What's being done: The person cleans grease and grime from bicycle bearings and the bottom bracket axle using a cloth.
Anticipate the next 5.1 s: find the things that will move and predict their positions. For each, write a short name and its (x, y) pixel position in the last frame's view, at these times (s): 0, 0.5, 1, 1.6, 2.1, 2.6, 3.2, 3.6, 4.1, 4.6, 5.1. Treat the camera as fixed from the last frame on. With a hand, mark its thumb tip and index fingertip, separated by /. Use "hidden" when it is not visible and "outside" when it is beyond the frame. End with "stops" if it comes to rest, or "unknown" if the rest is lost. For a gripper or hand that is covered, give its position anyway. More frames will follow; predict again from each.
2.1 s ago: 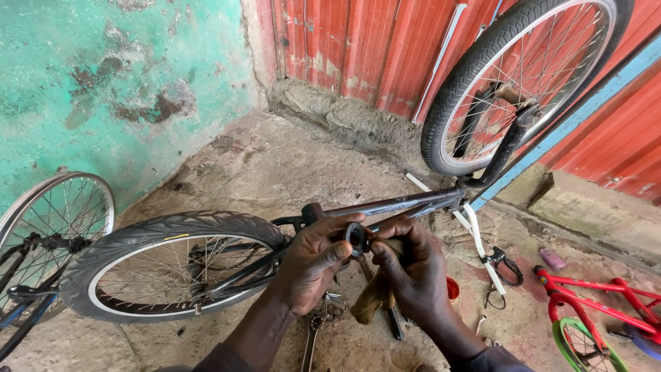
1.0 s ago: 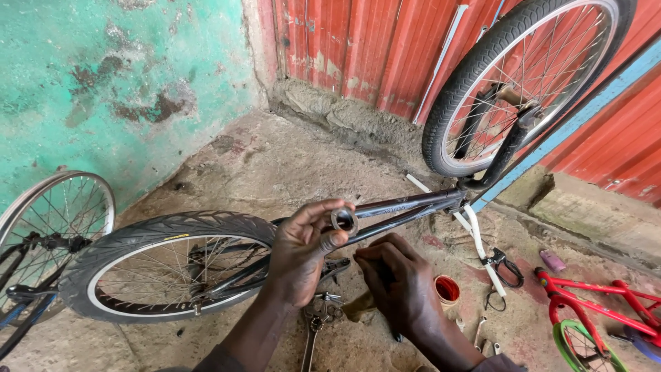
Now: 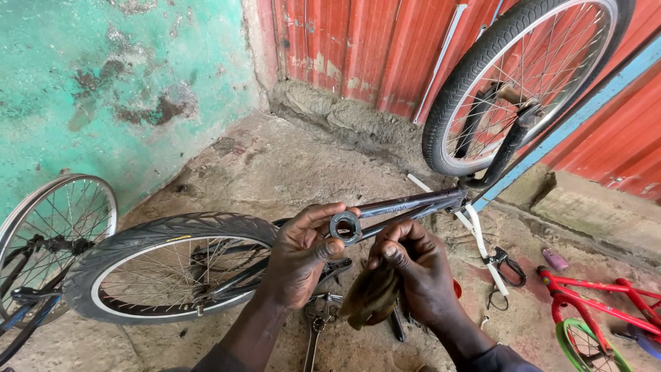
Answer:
round metal bearing cup: (345, 227) (348, 239) (344, 236) (342, 235) (350, 235) (354, 239) (354, 241) (352, 233) (358, 235) (363, 234) (348, 228)
greasy brown cloth: (372, 290) (367, 284) (355, 277) (364, 278) (365, 279) (368, 293) (365, 288) (364, 295) (378, 306) (369, 272) (364, 289)
left hand: (342, 250)/(343, 207) (351, 258)/(358, 226) (350, 256)/(354, 224) (350, 255)/(354, 223) (348, 247)/(359, 221) (352, 255)/(359, 217) (356, 257)/(361, 225) (353, 253)/(354, 219) (358, 253)/(357, 220) (362, 254)/(362, 218) (356, 246)/(356, 216)
right hand: (384, 248)/(387, 245) (376, 249)/(372, 252) (371, 260)/(381, 251) (375, 256)/(377, 256) (391, 238)/(392, 235) (365, 258)/(367, 251) (366, 256)/(367, 250) (359, 258)/(367, 253) (365, 256)/(375, 261) (378, 242)/(382, 240) (360, 254)/(357, 240)

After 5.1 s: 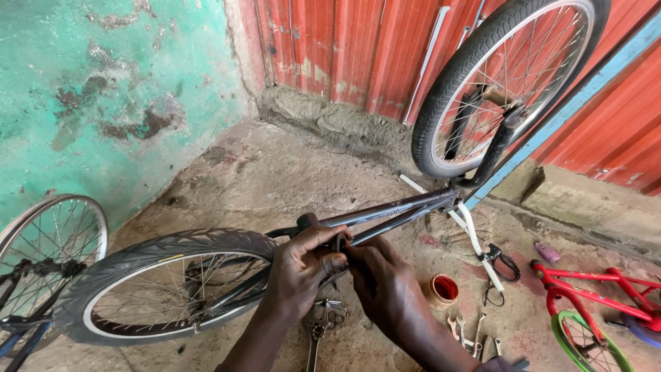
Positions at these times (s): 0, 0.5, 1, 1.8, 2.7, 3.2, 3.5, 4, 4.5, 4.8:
round metal bearing cup: (339, 243) (345, 255) (352, 264) (365, 260) (354, 254) (356, 256) (345, 252) (355, 257) (348, 266) (350, 278)
greasy brown cloth: (357, 306) (352, 326) (374, 296) (381, 288) (371, 309) (363, 323) (369, 296) (361, 325) (367, 329) (370, 332)
left hand: (347, 261)/(346, 229) (348, 273)/(352, 241) (356, 284)/(362, 254) (356, 275)/(367, 246) (354, 268)/(358, 238) (361, 275)/(364, 242) (349, 270)/(355, 242) (350, 284)/(349, 217) (354, 284)/(357, 256) (345, 291)/(365, 265)
right hand: (352, 267)/(348, 254) (359, 275)/(353, 265) (358, 266)/(362, 266) (377, 253)/(375, 250) (362, 269)/(361, 272) (363, 268)/(361, 273) (358, 268)/(352, 267) (365, 274)/(358, 266) (354, 286)/(352, 278) (364, 290)/(357, 282)

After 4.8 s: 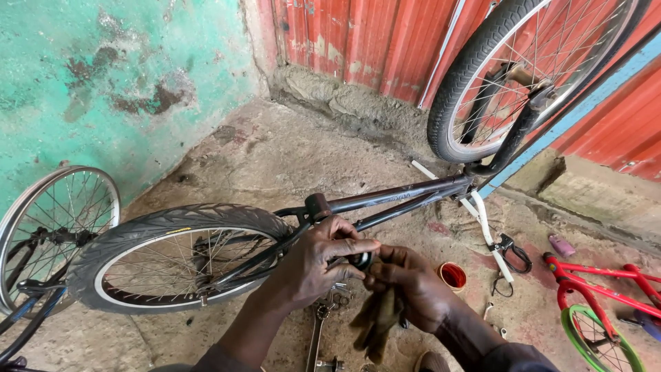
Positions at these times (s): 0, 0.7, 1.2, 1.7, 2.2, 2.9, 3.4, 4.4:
round metal bearing cup: (362, 258) (358, 242) (364, 240) (357, 242) (361, 241) (362, 237) (363, 234) hidden
greasy brown cloth: (379, 312) (382, 267) (361, 300) (371, 284) (365, 292) (368, 286) (361, 282) (349, 284)
left hand: (355, 271)/(378, 246) (365, 260)/(365, 226) (362, 255)/(371, 222) (360, 257)/(358, 230) (362, 257)/(367, 224) (357, 254)/(361, 243) (359, 246)/(357, 227) (348, 244)/(351, 230)
right hand: (375, 271)/(368, 263) (374, 250)/(375, 239) (376, 241)/(377, 232) (366, 251)/(366, 242) (373, 245)/(375, 242) (359, 250)/(362, 248) (367, 241)/(373, 236) (358, 239)/(355, 231)

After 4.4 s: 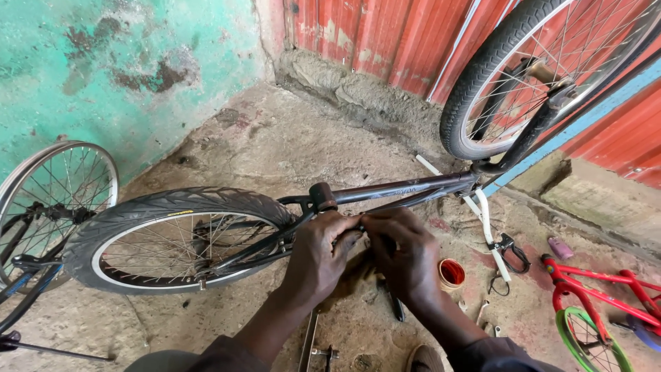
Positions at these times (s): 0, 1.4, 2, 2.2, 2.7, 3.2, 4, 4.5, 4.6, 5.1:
round metal bearing cup: hidden (374, 231) (380, 243) (387, 249) (386, 259) (387, 258) (391, 260) (392, 268) (393, 268) (387, 275)
greasy brown cloth: (355, 274) (380, 268) (383, 277) (383, 292) (374, 293) (380, 293) (390, 293) (383, 303) (387, 304) (388, 299)
left hand: (355, 234)/(359, 220) (381, 247)/(371, 214) (387, 283)/(373, 209) (383, 277)/(382, 215) (363, 273)/(368, 227) (348, 249)/(377, 225) (368, 274)/(371, 232) (344, 245)/(380, 229) (350, 247)/(377, 230) (359, 255)/(371, 230)
right hand: (365, 229)/(362, 221) (391, 218)/(382, 213) (388, 226)/(378, 217) (385, 227)/(367, 224) (376, 228)/(369, 236) (379, 226)/(372, 237) (383, 226)/(379, 246) (382, 228)/(380, 255) (382, 227)/(380, 255) (372, 239)/(379, 262)

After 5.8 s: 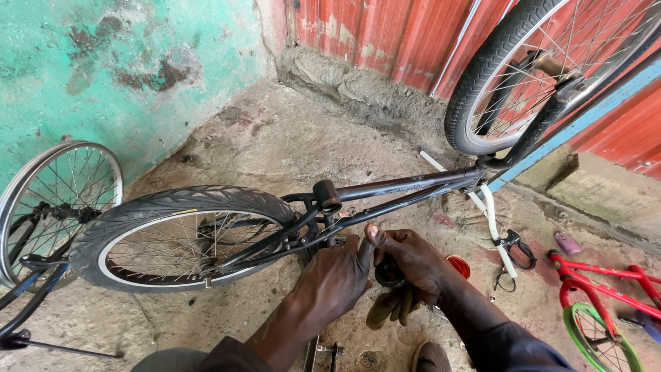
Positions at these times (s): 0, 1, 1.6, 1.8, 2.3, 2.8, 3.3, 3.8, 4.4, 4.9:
round metal bearing cup: (388, 273) (368, 228) (367, 232) (369, 234) (378, 224) (378, 219) (373, 217) (377, 222) (381, 224) (367, 227)
greasy brown cloth: (393, 303) (389, 256) (367, 255) (370, 255) (377, 274) (378, 264) (379, 277) (398, 261) (391, 262) (378, 276)
left hand: (368, 263)/(372, 225) (360, 224)/(365, 216) (360, 226)/(362, 217) (366, 229)/(369, 219) (381, 244)/(378, 208) (376, 243)/(375, 208) (372, 236)/(372, 204) (366, 231)/(382, 203) (370, 233)/(392, 217) (364, 226)/(372, 222)
right hand: (374, 231)/(382, 258) (399, 221)/(392, 212) (374, 227)/(374, 218) (373, 227)/(366, 222) (386, 222)/(383, 215) (377, 234)/(382, 218) (375, 236)/(381, 239) (412, 218)/(411, 208) (392, 231)/(394, 222) (370, 224)/(378, 232)

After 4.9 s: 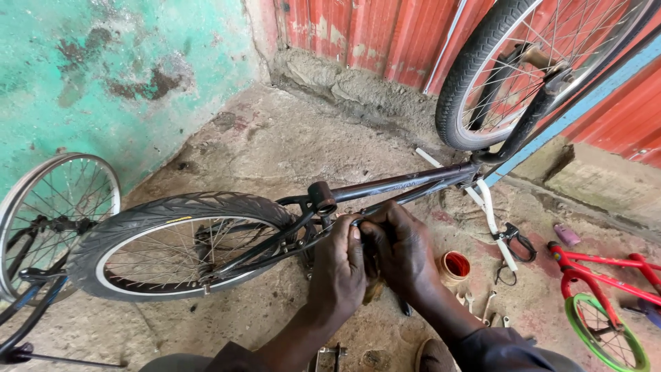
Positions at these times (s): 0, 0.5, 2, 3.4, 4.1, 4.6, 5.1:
round metal bearing cup: (360, 228) (366, 229) (303, 213) (343, 219) (359, 220) (353, 225) (349, 217)
greasy brown cloth: (373, 277) (381, 268) (365, 258) (360, 256) (367, 253) (359, 273) (372, 252)
left hand: (357, 228)/(365, 223) (366, 223)/(381, 219) (327, 209)/(330, 213) (344, 219)/(348, 195) (358, 223)/(364, 208) (352, 227)/(361, 208) (346, 220)/(352, 196)
right hand: (363, 225)/(371, 233) (386, 194)/(377, 204) (373, 237)/(362, 238) (359, 229)/(352, 219) (368, 207)/(370, 224) (358, 217)/(362, 225) (394, 196)/(376, 214)

